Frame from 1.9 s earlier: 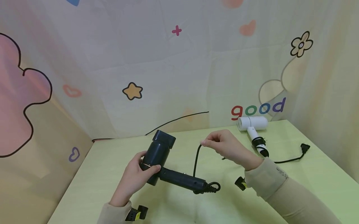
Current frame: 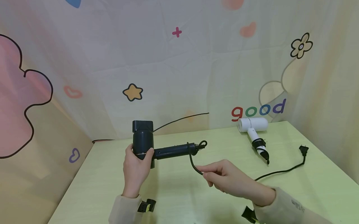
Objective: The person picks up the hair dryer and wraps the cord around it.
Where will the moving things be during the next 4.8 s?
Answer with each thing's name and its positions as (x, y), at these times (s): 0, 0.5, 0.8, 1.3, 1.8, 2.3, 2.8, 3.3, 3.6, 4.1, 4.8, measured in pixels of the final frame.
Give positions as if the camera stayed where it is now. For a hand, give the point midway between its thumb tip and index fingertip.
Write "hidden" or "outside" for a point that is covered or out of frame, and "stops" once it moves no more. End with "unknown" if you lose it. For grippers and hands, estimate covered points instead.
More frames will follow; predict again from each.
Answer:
black hair dryer with cord: (156, 152) (155, 151) (154, 151) (155, 151) (156, 151) (158, 153) (160, 157) (164, 162) (166, 165) (168, 168) (169, 164)
left hand: (146, 144) (145, 143) (144, 143) (145, 142) (146, 143) (147, 145) (151, 147) (155, 149) (158, 150) stops
right hand: (198, 167) (198, 171) (198, 173) (197, 175) (199, 176) (202, 167) (207, 160) (208, 152) (208, 149) (207, 146) (207, 146)

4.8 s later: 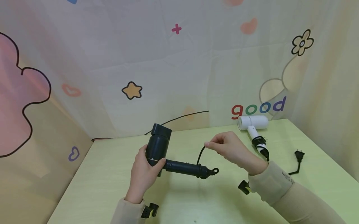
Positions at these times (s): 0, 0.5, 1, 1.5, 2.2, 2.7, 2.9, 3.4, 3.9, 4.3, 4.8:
black hair dryer with cord: (168, 162) (166, 160) (164, 156) (162, 151) (159, 151) (159, 151) (159, 152) (159, 151) (161, 151) (163, 153) (167, 158)
left hand: (159, 149) (156, 147) (154, 145) (152, 142) (149, 143) (149, 143) (149, 143) (149, 143) (151, 143) (153, 144) (157, 146)
right hand: (207, 145) (204, 147) (204, 151) (204, 160) (198, 164) (197, 164) (197, 164) (199, 163) (200, 159) (204, 155) (205, 150)

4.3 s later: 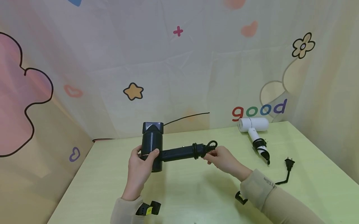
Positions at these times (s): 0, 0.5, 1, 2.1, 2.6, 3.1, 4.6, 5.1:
black hair dryer with cord: (163, 154) (167, 159) (170, 163) (170, 159) (166, 154) (162, 151) stops
left hand: (154, 145) (158, 147) (161, 148) (161, 146) (156, 143) (152, 142) stops
right hand: (205, 156) (205, 151) (206, 151) (206, 151) (206, 154) (205, 161) (204, 182) (201, 178)

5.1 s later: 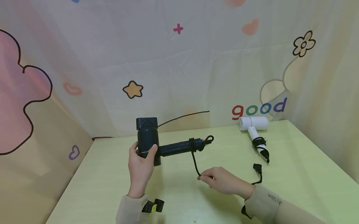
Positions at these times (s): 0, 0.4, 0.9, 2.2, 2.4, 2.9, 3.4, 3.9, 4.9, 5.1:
black hair dryer with cord: (160, 149) (161, 150) (164, 152) (171, 166) (172, 168) (171, 167) (169, 163) (163, 154) (156, 147) (155, 146)
left hand: (150, 141) (151, 142) (153, 143) (163, 149) (163, 150) (163, 149) (160, 148) (153, 144) (145, 139) (145, 138)
right hand: (201, 176) (200, 169) (203, 162) (209, 151) (208, 150) (207, 150) (205, 155) (204, 155) (199, 167) (198, 167)

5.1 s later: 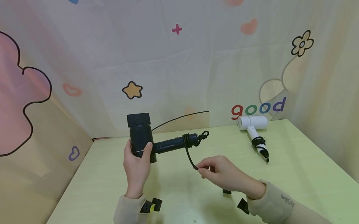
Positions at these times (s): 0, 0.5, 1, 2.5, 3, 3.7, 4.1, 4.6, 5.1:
black hair dryer with cord: (154, 146) (153, 147) (156, 147) (167, 159) (170, 165) (171, 165) (171, 163) (168, 157) (163, 152)
left hand: (145, 138) (143, 138) (145, 139) (157, 145) (161, 148) (163, 149) (163, 148) (158, 145) (153, 142)
right hand: (197, 167) (195, 163) (198, 160) (209, 150) (209, 149) (208, 146) (206, 148) (203, 151) (202, 154)

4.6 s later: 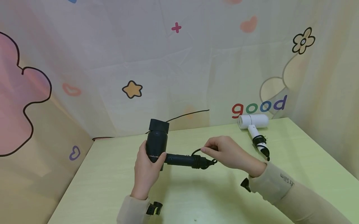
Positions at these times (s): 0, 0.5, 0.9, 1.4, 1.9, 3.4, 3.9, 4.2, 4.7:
black hair dryer with cord: (168, 157) (163, 151) (161, 149) (158, 147) (157, 146) (164, 149) (168, 155) (171, 159) (175, 169)
left hand: (159, 144) (154, 141) (152, 140) (148, 139) (146, 139) (153, 141) (158, 144) (163, 146) (168, 151)
right hand: (203, 150) (202, 153) (202, 158) (199, 166) (200, 169) (199, 165) (201, 160) (205, 161) (205, 163)

